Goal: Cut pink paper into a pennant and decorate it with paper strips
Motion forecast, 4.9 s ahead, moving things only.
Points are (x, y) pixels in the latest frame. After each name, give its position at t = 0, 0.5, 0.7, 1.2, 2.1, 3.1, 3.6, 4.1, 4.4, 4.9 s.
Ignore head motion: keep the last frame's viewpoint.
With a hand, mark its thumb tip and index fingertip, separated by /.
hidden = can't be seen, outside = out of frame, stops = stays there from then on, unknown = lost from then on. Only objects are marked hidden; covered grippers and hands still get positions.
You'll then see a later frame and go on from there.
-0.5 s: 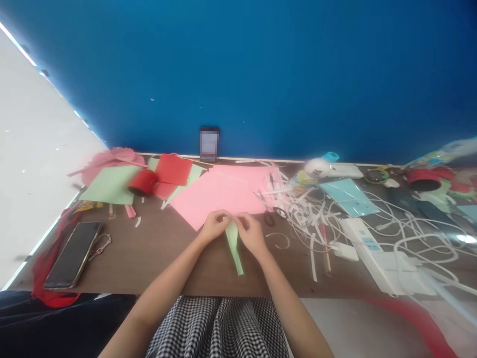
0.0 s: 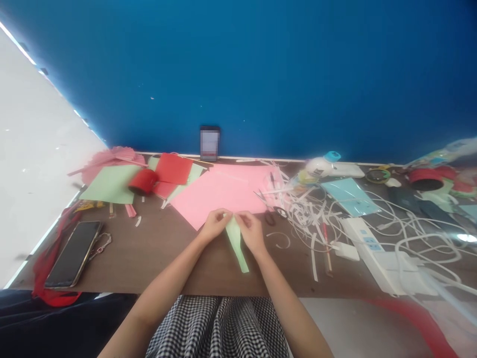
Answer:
light green paper strip: (236, 241) (236, 238) (237, 235) (232, 235) (235, 234) (231, 234) (232, 234) (233, 234) (232, 233) (235, 229)
left hand: (232, 214)/(233, 217) (230, 212)/(232, 215) (231, 211)/(232, 215) (231, 215)/(230, 215) (234, 219)/(235, 209) (232, 215)/(232, 210) (231, 215)/(223, 208) (231, 214)/(226, 210) (230, 212)/(223, 208) (233, 215)/(222, 204)

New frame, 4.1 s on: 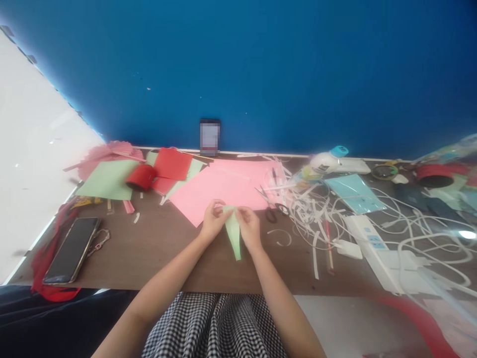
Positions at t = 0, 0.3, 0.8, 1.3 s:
light green paper strip: (233, 231) (231, 230) (235, 226) (226, 211)
left hand: (231, 211)/(225, 207) (231, 209)/(223, 205) (233, 212)/(222, 201) (215, 201)/(210, 202)

